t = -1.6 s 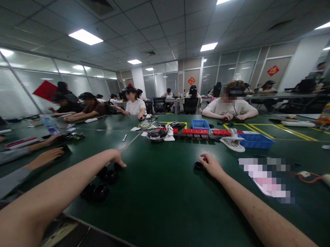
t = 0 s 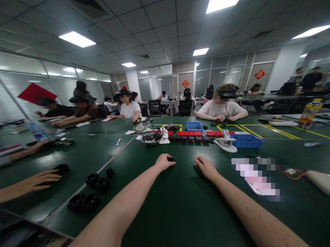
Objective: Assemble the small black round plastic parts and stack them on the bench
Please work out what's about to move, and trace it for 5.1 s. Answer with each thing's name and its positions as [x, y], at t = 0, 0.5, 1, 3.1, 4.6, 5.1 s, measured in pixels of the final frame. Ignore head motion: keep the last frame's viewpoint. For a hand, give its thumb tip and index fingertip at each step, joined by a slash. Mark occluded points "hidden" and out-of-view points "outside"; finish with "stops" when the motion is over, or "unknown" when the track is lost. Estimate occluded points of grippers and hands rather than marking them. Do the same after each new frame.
small black plastic ring: [170, 159] [137, 159] [107, 157] [110, 170] stops
black round plastic housing: [91, 202] [91, 202] [91, 202] [91, 202] [91, 202] [109, 211]
black round plastic housing: [76, 202] [76, 202] [76, 202] hidden [82, 196] [82, 196]
left hand: [176, 163]/[172, 158] [140, 160]/[138, 159] [111, 161]/[113, 157] unknown

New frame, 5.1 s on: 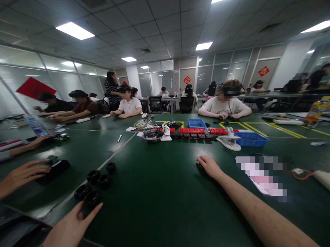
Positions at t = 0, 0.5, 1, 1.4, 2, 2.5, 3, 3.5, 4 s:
black round plastic housing: [112, 209] [134, 219] [194, 162] stops
right hand: [197, 158]/[198, 163] [197, 159]/[198, 164] [200, 155]/[199, 153] [198, 167]/[194, 154] [195, 170]/[196, 164] [193, 166]/[197, 165] [196, 173]/[191, 160] [197, 172]/[191, 164] [194, 173]/[194, 166]

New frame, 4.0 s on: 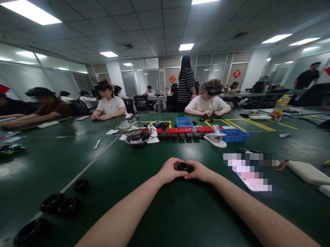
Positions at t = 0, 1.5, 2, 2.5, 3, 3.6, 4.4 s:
left hand: [187, 174]/[184, 164] [186, 174]/[186, 163] [187, 175]/[184, 164] [186, 170]/[181, 162] [185, 173]/[184, 162] [185, 173]/[185, 162] [185, 168]/[181, 159]
right hand: [185, 178]/[184, 170] [185, 177]/[180, 168] [183, 177]/[183, 169] [181, 174]/[182, 165] [185, 177]/[179, 166] [185, 177]/[180, 168] [182, 171]/[186, 168]

